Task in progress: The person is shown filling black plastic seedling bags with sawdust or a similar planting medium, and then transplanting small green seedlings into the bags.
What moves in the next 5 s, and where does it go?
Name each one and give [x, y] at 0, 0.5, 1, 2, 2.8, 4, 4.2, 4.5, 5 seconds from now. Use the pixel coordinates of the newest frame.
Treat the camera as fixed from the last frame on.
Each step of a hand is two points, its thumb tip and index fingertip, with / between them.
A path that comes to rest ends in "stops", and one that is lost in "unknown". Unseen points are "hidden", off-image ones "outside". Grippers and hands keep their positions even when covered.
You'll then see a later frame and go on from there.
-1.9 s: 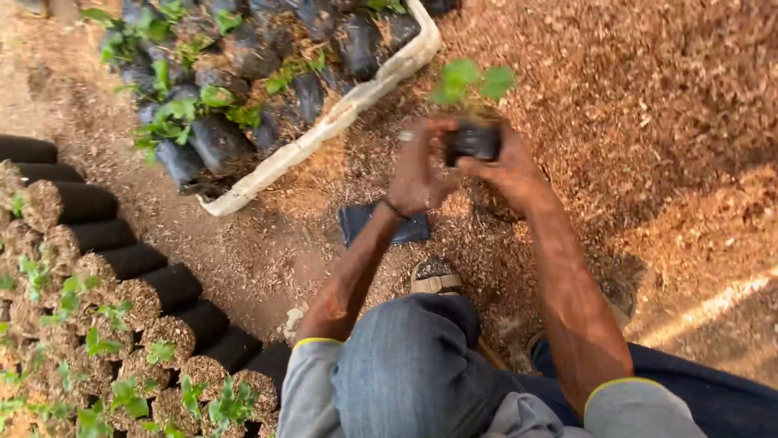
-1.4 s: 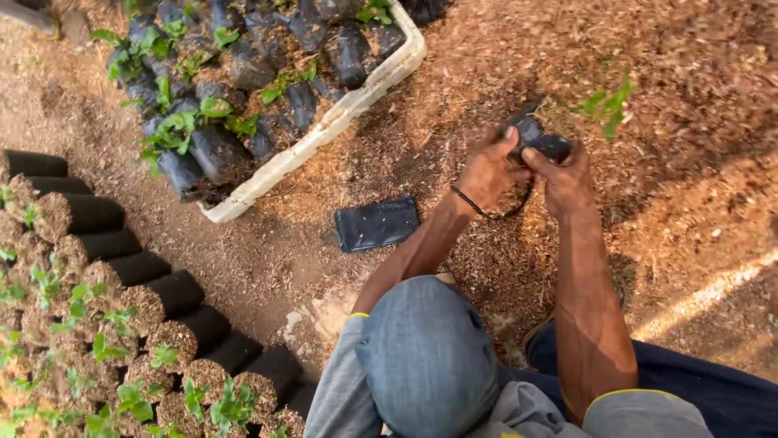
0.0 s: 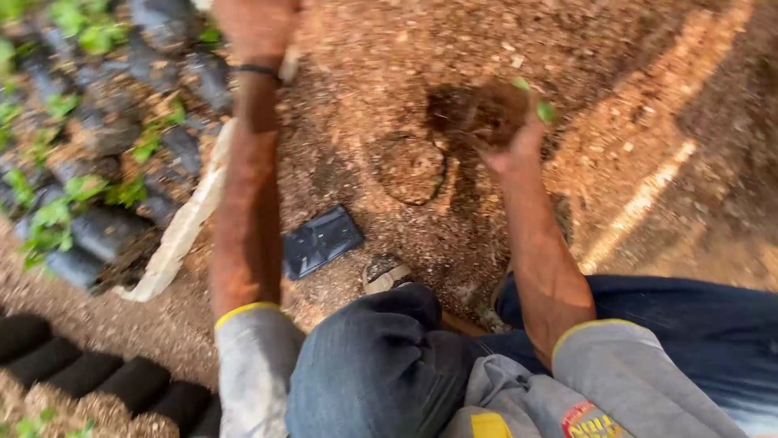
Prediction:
green seedling with root ball: [503, 112] [476, 78] [473, 69] [542, 110] [480, 129] [405, 159] stops
large black planting bag: [410, 169] [410, 169] [410, 169] [410, 169] [410, 169] [422, 166] [427, 166] [420, 171] [410, 175]
left hand: [300, 4]/outside [428, 62]/[451, 65] [423, 68]/[413, 54] [419, 186]/[429, 168] [417, 96]/[407, 65] [419, 146]/[418, 128] [415, 142]/[418, 125] [413, 142]/[423, 125] [385, 155]/[386, 156]
right hand: [534, 88]/[499, 89] [460, 75]/[459, 67] [467, 106]/[470, 84] [514, 106]/[544, 103] [462, 134]/[461, 105] [568, 102]/[629, 83] [500, 129]/[552, 101] [454, 139]/[477, 101] [404, 128]/[401, 108]

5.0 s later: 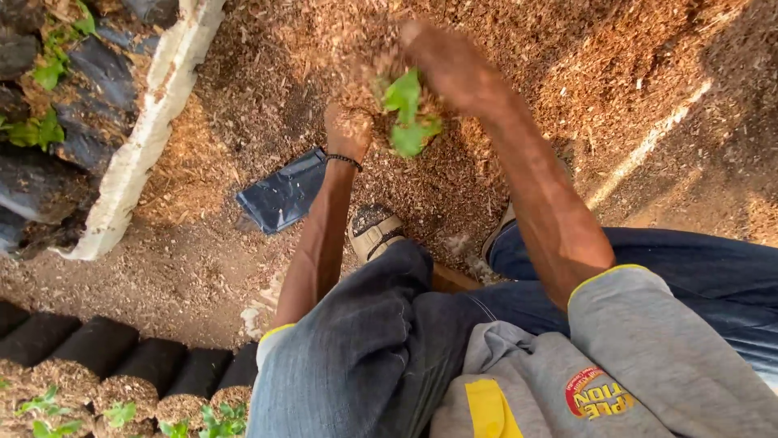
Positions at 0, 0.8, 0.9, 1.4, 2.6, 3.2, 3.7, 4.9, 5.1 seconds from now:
large black planting bag: [396, 119] [399, 110] [409, 101] [404, 110] [422, 128] [410, 119] stops
left hand: [366, 95]/[366, 96] [376, 78]/[371, 71] [370, 66]/[363, 58] [417, 135]/[412, 78] [415, 125]/[416, 102] [411, 112]/[397, 91] [420, 127]/[395, 94] [371, 92]/[372, 61] [375, 94]/[379, 66]
right hand: [394, 61]/[389, 33] [425, 80]/[415, 77] [432, 78]/[423, 70] [451, 113]/[458, 72] [448, 139]/[456, 106] [456, 97]/[448, 101] [397, 39]/[397, 2] [399, 45]/[399, 50] [403, 66]/[405, 50]

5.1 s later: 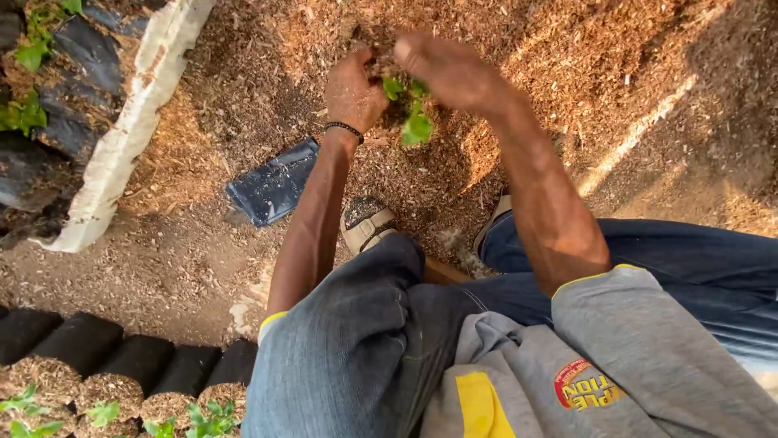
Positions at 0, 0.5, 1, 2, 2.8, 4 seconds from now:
green seedling with root ball: [411, 108] [422, 116] [433, 72] [411, 103] [411, 103] [214, 265]
large black planting bag: [404, 106] [411, 124] [420, 93] [404, 116] [412, 112] [242, 222]
left hand: [370, 82]/[376, 53] [403, 113]/[380, 56] [412, 120]/[384, 91] [417, 124]/[385, 76] [384, 101]/[373, 79] [233, 261]/[228, 226]
right hand: [403, 50]/[404, 34] [441, 145]/[441, 110] [446, 112]/[442, 106] [447, 32]/outside [475, 104]/[444, 90] [303, 153]/[314, 134]

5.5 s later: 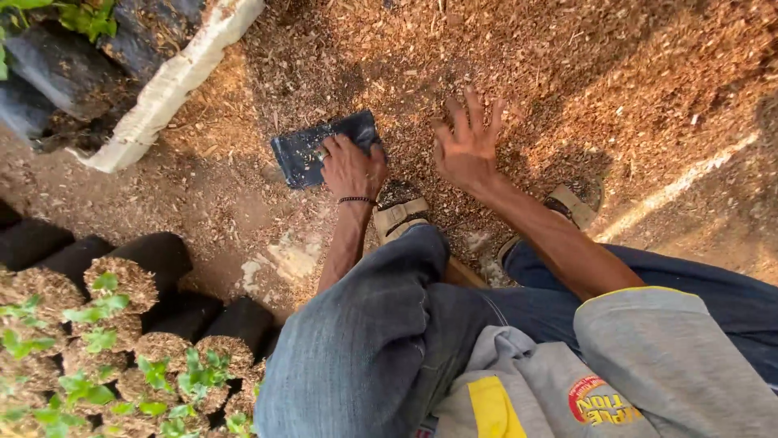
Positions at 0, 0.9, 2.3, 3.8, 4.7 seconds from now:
large black planting bag: [323, 148] [189, 181] [334, 119] [434, 114] [458, 113]
left hand: [375, 152]/[345, 148] [218, 165]/[225, 162] [323, 155]/[315, 150] [415, 75]/[413, 47] [418, 111]/[407, 69]
right hand: [439, 140]/[433, 120] [361, 176]/[356, 173] [377, 78]/[354, 70] [523, 123]/[540, 73] [473, 102]/[482, 97]

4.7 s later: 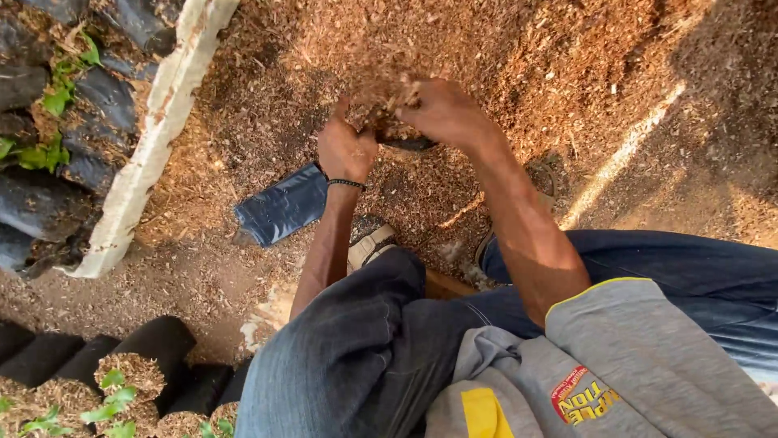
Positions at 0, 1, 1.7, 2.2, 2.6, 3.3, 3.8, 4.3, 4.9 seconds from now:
large black planting bag: [399, 124] [398, 132] [407, 130] [403, 134] [395, 132] [425, 140] [419, 128] [385, 123] [388, 130]
left hand: [360, 132]/[341, 97] [360, 108]/[361, 93] [372, 154]/[370, 150] [347, 129]/[351, 124] [367, 143]/[358, 144] [380, 129]/[386, 142] [367, 150]/[378, 161] [337, 139]/[338, 135] [352, 158]/[345, 141]
right hand: [405, 111]/[416, 104] [407, 101]/[409, 73] [382, 148]/[380, 159] [380, 125]/[390, 130] [390, 133]/[390, 134] [422, 166]/[416, 157] [413, 149]/[407, 150] [380, 152]/[381, 154] [371, 158]/[378, 163]

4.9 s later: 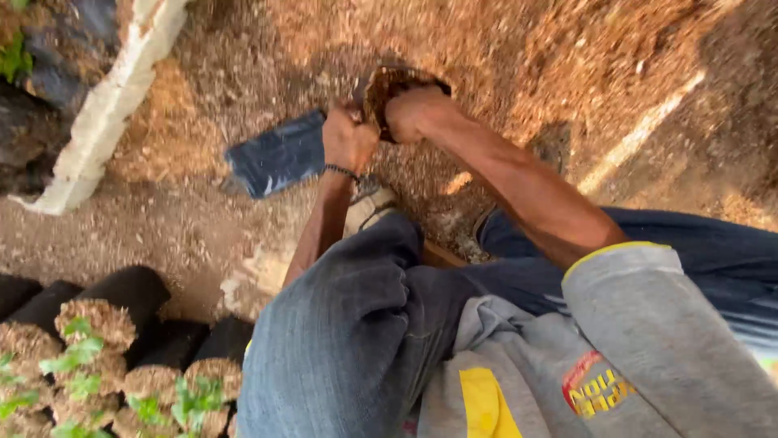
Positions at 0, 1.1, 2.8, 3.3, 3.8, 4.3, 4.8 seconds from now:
large black planting bag: [404, 101] [399, 83] [430, 88] [413, 98] [422, 93] stops
left hand: [359, 127]/[353, 108] [345, 102]/[352, 96] [384, 92]/[369, 59] [368, 103]/[346, 78] [395, 118]/[340, 82] [402, 94]/[359, 66] [376, 90]/[375, 57]
right hand: [387, 128]/[391, 135] [421, 120]/[404, 114] [414, 105]/[398, 96] [422, 88]/[426, 91] [470, 39]/outside [459, 68]/[469, 43] [420, 119]/[421, 109]

